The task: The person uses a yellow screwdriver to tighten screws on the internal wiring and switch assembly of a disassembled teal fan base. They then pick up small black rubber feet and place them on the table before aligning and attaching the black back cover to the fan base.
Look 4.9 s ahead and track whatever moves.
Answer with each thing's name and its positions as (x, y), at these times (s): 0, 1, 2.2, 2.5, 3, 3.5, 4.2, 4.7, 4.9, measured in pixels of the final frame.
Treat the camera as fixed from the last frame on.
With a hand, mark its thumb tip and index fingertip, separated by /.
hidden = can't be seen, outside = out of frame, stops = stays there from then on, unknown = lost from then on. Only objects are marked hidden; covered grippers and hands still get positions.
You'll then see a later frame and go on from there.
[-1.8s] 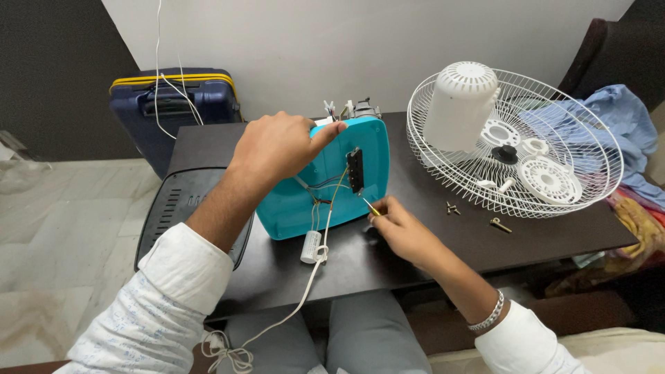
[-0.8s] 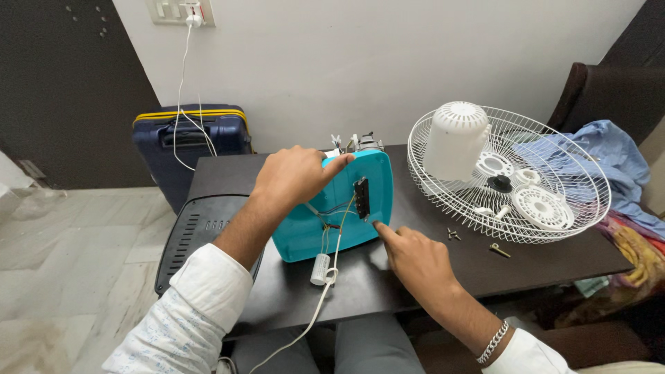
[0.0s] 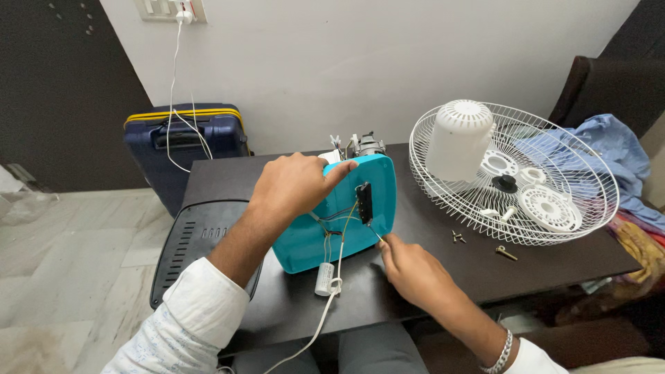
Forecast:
yellow screwdriver: (381, 240) (387, 240) (391, 248) (398, 251) (398, 255) (390, 246) stops
left hand: (354, 165)/(316, 189) (354, 165)/(322, 186) (360, 167)/(323, 186) (361, 167)/(321, 186) (360, 168)/(321, 188) (359, 167)/(321, 189) (358, 167)/(320, 187) (367, 173)/(326, 191) (369, 172)/(327, 190)
right hand: (382, 245)/(385, 243) (390, 249)/(396, 245) (397, 253)/(393, 242) (397, 259)/(395, 242) (398, 261)/(393, 242) (395, 260)/(391, 241) (391, 253)/(402, 248) (388, 256)/(389, 238) (399, 264)/(394, 240)

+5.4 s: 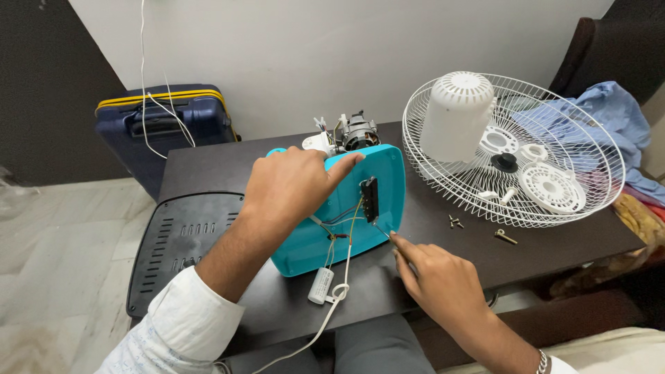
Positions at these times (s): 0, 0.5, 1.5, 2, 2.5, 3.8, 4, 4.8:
yellow screwdriver: (393, 242) (391, 240) (389, 228) (388, 224) (392, 230) (388, 224) (386, 224) (395, 219)
right hand: (398, 257)/(394, 236) (397, 258)/(393, 235) (388, 241)/(402, 231) (395, 234)/(400, 226) (391, 244)/(400, 230) (394, 239)/(395, 224) (389, 237)/(393, 221) (390, 228)/(393, 238)

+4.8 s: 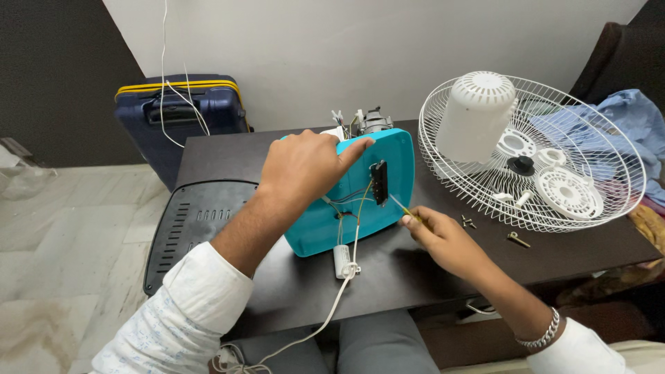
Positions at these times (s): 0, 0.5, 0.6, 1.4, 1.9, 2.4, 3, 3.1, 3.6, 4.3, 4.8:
teal fan base: (346, 193) (336, 198) stops
yellow screwdriver: (409, 213) (396, 211) (386, 212) (324, 230) (367, 234) (386, 230) (392, 241) (395, 240) (412, 233) (400, 227) (381, 204)
white power cord: (320, 329) (320, 329) (320, 329) (320, 329) (320, 329) (320, 329) (320, 329) (320, 329) (324, 334) (262, 312) (280, 294)
small metal screw: hidden hidden hidden hidden hidden hidden (354, 248) (359, 257) (370, 232) (359, 229) hidden
left hand: (369, 144)/(326, 167) (359, 152)/(319, 161) (349, 144)/(324, 139) (215, 271)/(220, 259) (224, 268)/(228, 263) (226, 264)/(224, 265) (359, 265)/(356, 243) (366, 265)/(366, 244) (366, 275)/(339, 250) (304, 246)/(313, 220) (308, 210)/(327, 195)
right hand: (404, 220)/(406, 232) (395, 221)/(392, 230) (384, 221)/(380, 228) (309, 243)/(316, 236) (349, 241)/(356, 236) (367, 236)/(368, 234) (365, 247)/(346, 247) (364, 253)/(351, 248) (381, 235)/(372, 230) (366, 236)/(359, 225) (345, 211)/(345, 185)

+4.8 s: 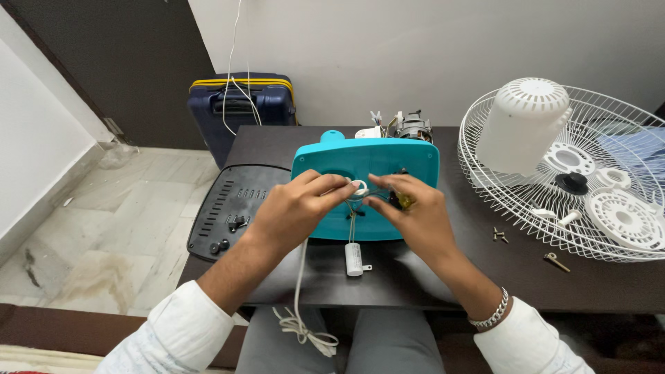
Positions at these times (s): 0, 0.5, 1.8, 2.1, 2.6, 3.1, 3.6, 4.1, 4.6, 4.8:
yellow screwdriver: (404, 199) (384, 192) (363, 192) (363, 192) (365, 194) stops
white power cord: (300, 272) (302, 270) (287, 255) (234, 272) (223, 202) (259, 191) (283, 189) (268, 194) (287, 198) (264, 199)
left hand: (333, 197)/(353, 184) (350, 192)/(341, 185) (286, 278)/(294, 270) (216, 303)/(231, 297) (181, 212)/(179, 209) (233, 154)/(250, 152) (260, 152)/(266, 123) (259, 163)/(276, 139) (292, 244)/(285, 234) (325, 270)/(338, 249)
right hand: (368, 202)/(371, 178) (360, 190)/(361, 178) (360, 187)/(356, 173) (360, 189)/(357, 174) (361, 188)/(358, 173) (365, 188)/(364, 175) (363, 187)/(363, 175) stops

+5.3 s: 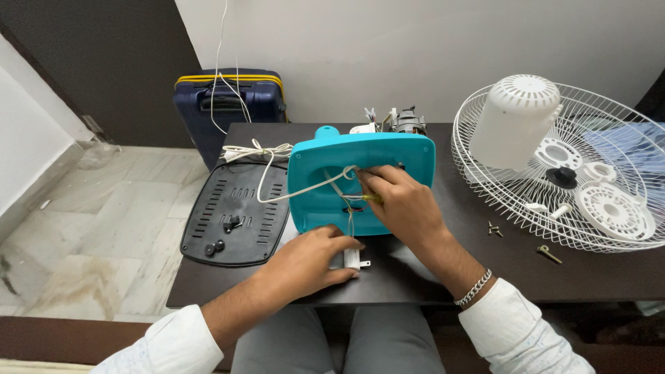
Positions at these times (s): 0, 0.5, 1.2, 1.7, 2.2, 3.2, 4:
yellow screwdriver: (368, 197) (370, 199) (381, 195) (389, 185) (378, 184) (383, 182) (376, 186)
white cylindrical capacitor: (351, 259) (325, 210) (340, 181) stops
left hand: (357, 277)/(363, 249) (341, 217)/(328, 227) (353, 187)/(342, 169) (348, 184)/(340, 166) (343, 176)/(336, 165) (350, 179)/(341, 169) (349, 180)/(340, 170)
right hand: (365, 192)/(359, 173) (360, 189)/(361, 175) (369, 185)/(366, 169) (373, 179)/(370, 167) (366, 182)/(364, 169) stops

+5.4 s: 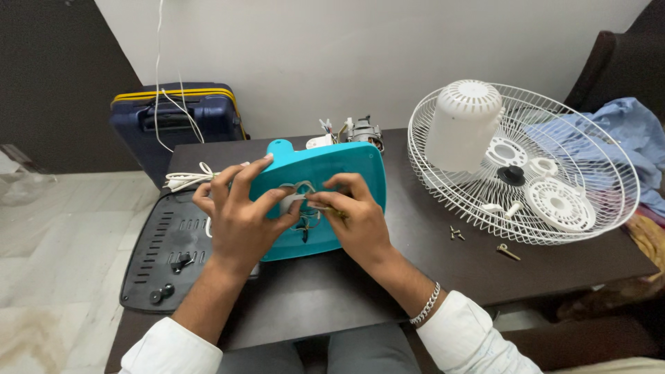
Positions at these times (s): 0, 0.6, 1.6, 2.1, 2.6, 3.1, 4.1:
yellow screwdriver: (335, 210) (335, 208) (335, 205) (338, 199) (346, 193) (348, 215) (346, 213)
white cylindrical capacitor: (289, 202) (287, 201) (289, 199) (288, 188) stops
right hand: (315, 208)/(312, 196) (316, 204)/(312, 194) (310, 200)/(312, 191) (307, 199)/(318, 195) (313, 197)/(324, 192) (344, 225)/(345, 209) (346, 225)/(345, 213)

